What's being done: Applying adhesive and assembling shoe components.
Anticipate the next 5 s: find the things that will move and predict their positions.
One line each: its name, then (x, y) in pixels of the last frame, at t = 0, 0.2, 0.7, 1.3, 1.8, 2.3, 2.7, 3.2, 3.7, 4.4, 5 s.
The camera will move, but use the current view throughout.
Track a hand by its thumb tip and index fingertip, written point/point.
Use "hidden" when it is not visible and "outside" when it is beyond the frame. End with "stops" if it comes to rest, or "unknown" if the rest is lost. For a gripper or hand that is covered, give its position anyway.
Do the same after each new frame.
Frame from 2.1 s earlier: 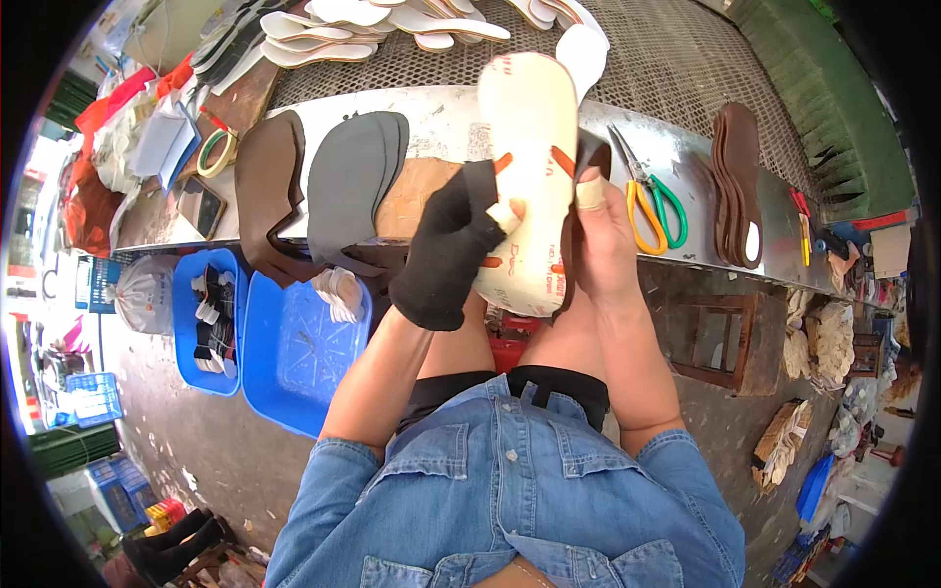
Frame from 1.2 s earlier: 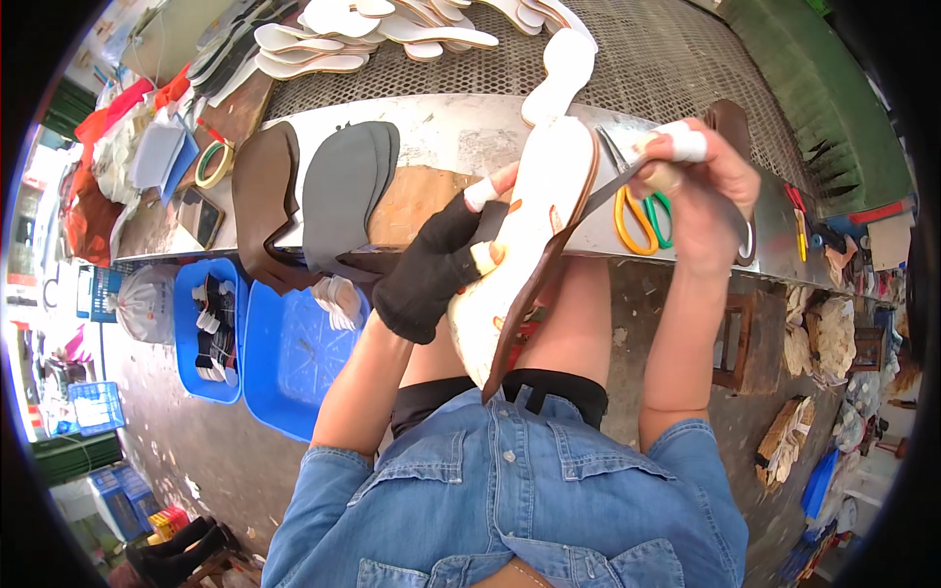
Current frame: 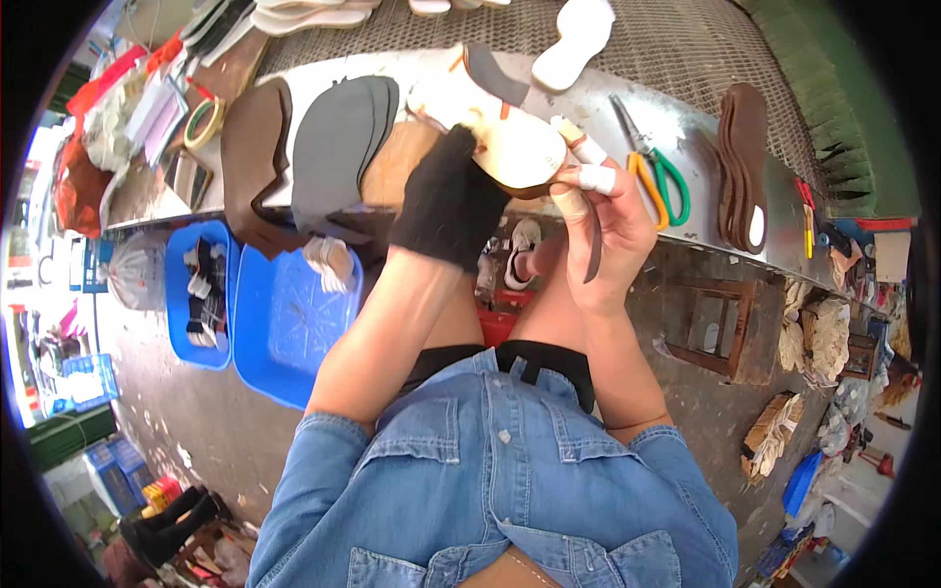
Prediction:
cream insole with brown leather cover: (493, 125) (462, 111) (488, 144) (496, 159) (509, 173) (507, 206) (523, 221) (514, 221) (508, 234) (448, 295) (399, 278)
left hand: (473, 127)/(492, 111) (450, 116)/(457, 92) (478, 161)/(483, 122) (466, 186)/(480, 146) (510, 183)/(520, 142) (495, 166)/(496, 132) (502, 172)/(508, 143) (502, 177)/(511, 142) (457, 156)/(486, 155) (481, 213)/(505, 201) (520, 263)/(476, 159)
right hand: (555, 185)/(567, 173) (574, 204)/(582, 177) (556, 186)/(557, 167) (538, 210)/(540, 186) (539, 165)/(543, 146) (557, 163)/(558, 159) (566, 138)/(571, 144) (553, 184)/(561, 181) (557, 177)/(557, 170) (541, 183)/(541, 196) (551, 176)/(532, 192)

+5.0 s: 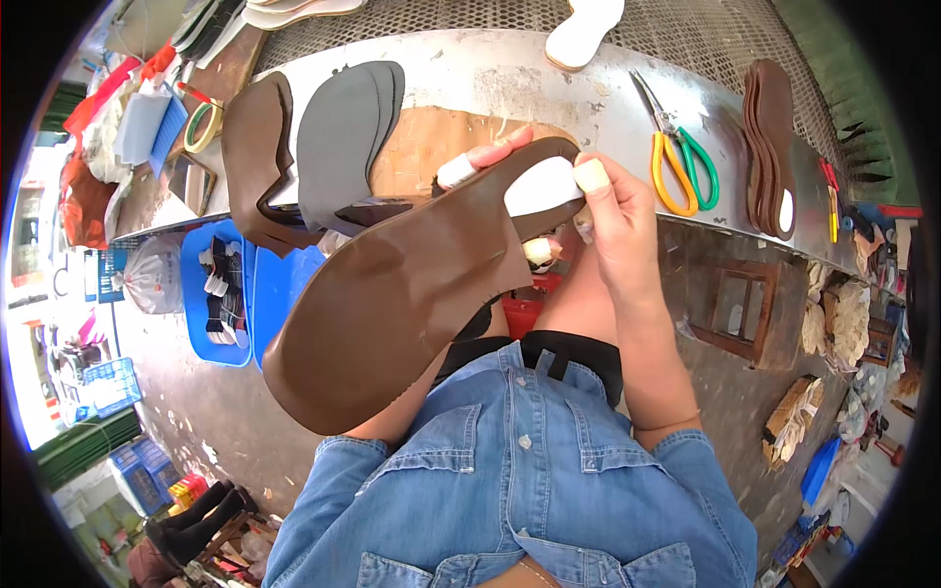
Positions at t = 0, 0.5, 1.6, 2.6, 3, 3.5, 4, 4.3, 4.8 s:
cream insole with brown leather cover: (419, 279) (381, 274) (370, 321) (367, 298) (367, 283) (366, 273) (360, 279) (360, 276) (371, 268)
scissors with yellow and green handles: (673, 144) (666, 140) (565, 317) (564, 321) stops
left hand: (553, 259)/(500, 145) (473, 235)/(463, 170) (475, 296)/(453, 246) (443, 299)/(449, 260) (455, 316)/(453, 271) (442, 336)/(449, 270) (438, 332)/(443, 271) (448, 331)/(454, 270) (427, 333)/(451, 265)
right hand: (584, 162)/(563, 179) (664, 165)/(686, 151) (571, 348)/(591, 314) stops

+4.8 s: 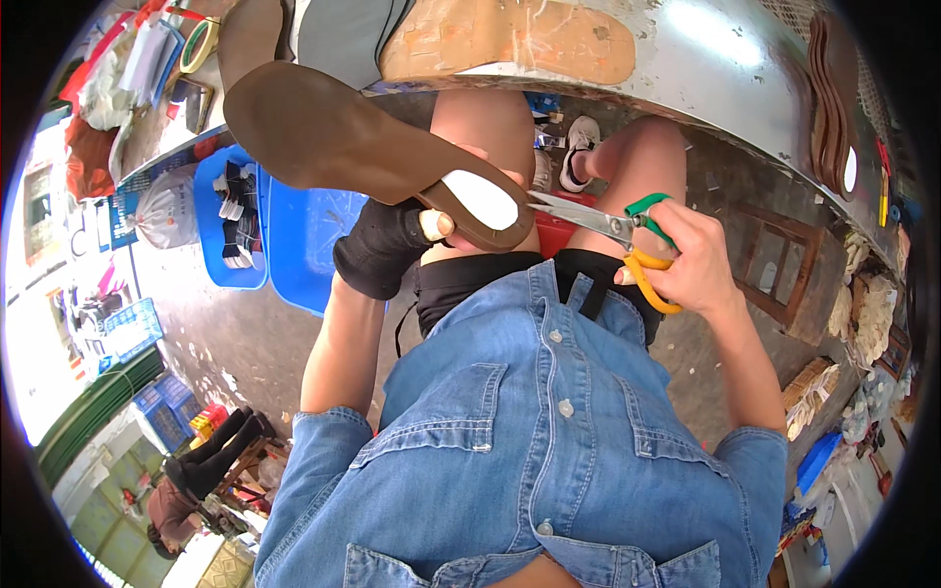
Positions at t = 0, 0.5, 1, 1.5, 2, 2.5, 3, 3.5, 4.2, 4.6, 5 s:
cream insole with brown leather cover: (375, 150) (362, 162) (374, 271) (385, 155) (590, 78) (594, 97) (598, 103) (594, 84) (698, 19) (668, 31) outside
scissors with yellow and green handles: (625, 235) (620, 227) (606, 231) (696, 132) (810, 16) stops
left hand: (444, 228)/(479, 153) (471, 217)/(473, 146) (416, 154)/(436, 117) (511, 165)/(545, 134) (565, 210)/(618, 153) (571, 65)/(576, 59) (565, 76)/(559, 78) (567, 58)/(567, 53) (683, 160)/(664, 130) outside (616, 21)/outside
right hand: (620, 272)/(643, 224) (614, 275)/(636, 230) (607, 269)/(637, 233) (685, 175)/(716, 157) (613, 75)/(610, 56) (626, 18)/(641, 15) (628, 16)/outside (636, 12)/outside outside (705, 8)/outside (669, 24)/(633, 16)

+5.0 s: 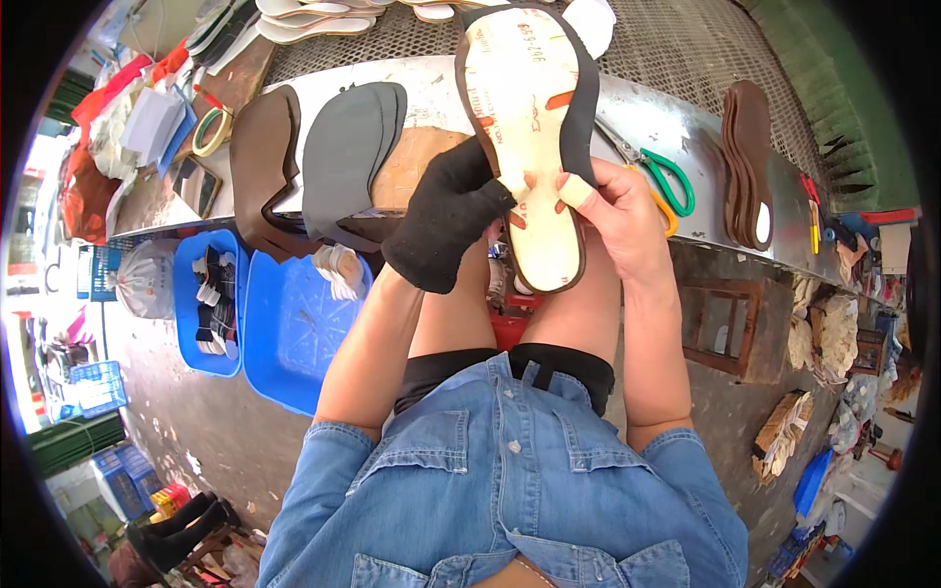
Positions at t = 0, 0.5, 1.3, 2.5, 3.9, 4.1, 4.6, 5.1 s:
cream insole with brown leather cover: (535, 144) (539, 128) (467, 109) (510, 151) (541, 161) (534, 172) (526, 184) (510, 173)
left hand: (528, 185)/(526, 156) (535, 195)/(531, 166) (499, 166)/(484, 110) (481, 97)/(502, 80) (536, 198)/(509, 140) (535, 211)/(513, 141) (539, 219)/(512, 148) (511, 177)/(504, 155)
right hand: (566, 176)/(545, 170) (573, 179)/(556, 171) (542, 225)/(545, 188) (523, 163)/(514, 153) (602, 186)/(614, 176) (585, 188)/(610, 179) (579, 183)/(594, 164) (516, 201)/(526, 205)

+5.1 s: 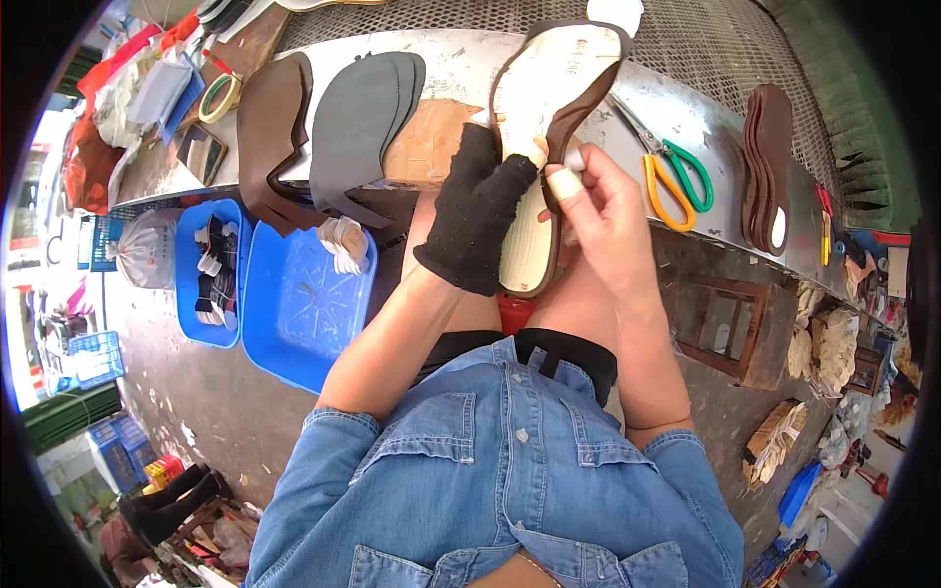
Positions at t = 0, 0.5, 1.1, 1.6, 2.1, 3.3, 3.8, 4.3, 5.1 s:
cream insole with brown leather cover: (538, 150) (537, 163) (568, 164) (552, 151) (535, 160) (576, 145) (563, 196) (562, 225) (553, 158)
left hand: (540, 154)/(533, 131) (497, 110)/(539, 105) (536, 142)/(547, 116) (534, 140)/(537, 111) (498, 107)/(530, 92) (564, 135)/(542, 132) (531, 112)/(563, 122) (550, 136)/(586, 157) (525, 99)/(510, 100)
right hand: (542, 180)/(552, 185) (549, 187)/(551, 186) (643, 117)/(584, 116) (606, 128)/(588, 149) (555, 182)/(573, 173) (590, 238)/(597, 186) (569, 240)/(574, 219) (587, 130)/(574, 173) (575, 164)/(577, 166)

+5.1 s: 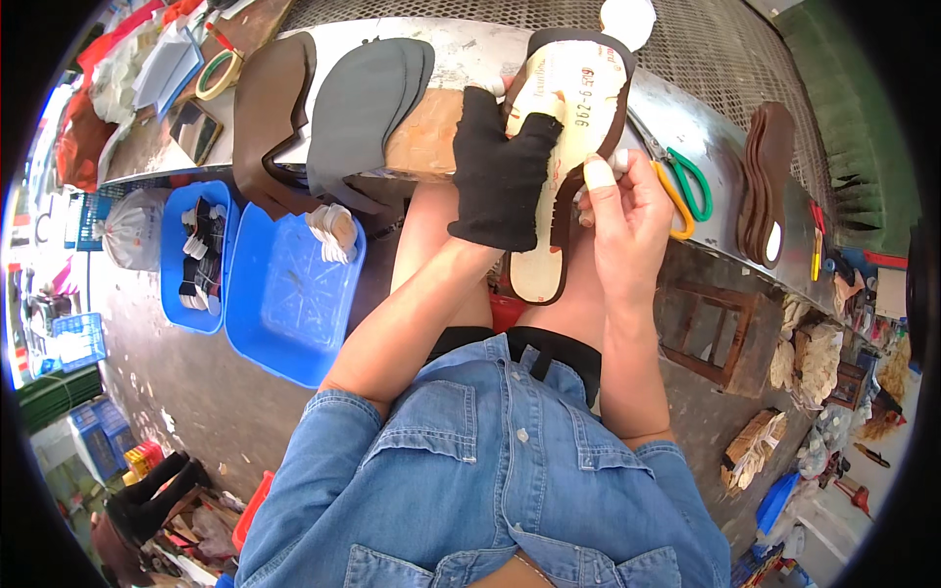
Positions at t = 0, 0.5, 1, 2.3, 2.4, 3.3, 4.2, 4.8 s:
cream insole with brown leather cover: (566, 159) (562, 170) (617, 157) hidden hidden hidden hidden hidden
white insole: (626, 24) (626, 24) (626, 24) (648, 17) (648, 13) (543, 58) (547, 33) (547, 33)
brown leather piece with grey backing: (356, 112) (356, 112) (356, 112) (356, 112) (356, 112) (363, 80) (573, 107) (654, 227)
brown leather piece with grey backing: hidden hidden hidden hidden hidden (420, 61) (420, 61) (348, 125)
left hand: (543, 97)/(526, 97) (523, 96)/(549, 103) (596, 153)/(584, 121) (457, 199)/(452, 160) (449, 198)/(447, 162) (333, 54)/(314, 60) (531, 175)/(542, 122) (285, 98)/(297, 88)
right hand: (589, 167)/(590, 169) (587, 195)/(581, 174) (627, 234)/(634, 190) (589, 41)/(627, 41) (610, 41)/(641, 45) (555, 127)/(582, 103) (561, 155)/(557, 142) (759, 250)/(750, 186)

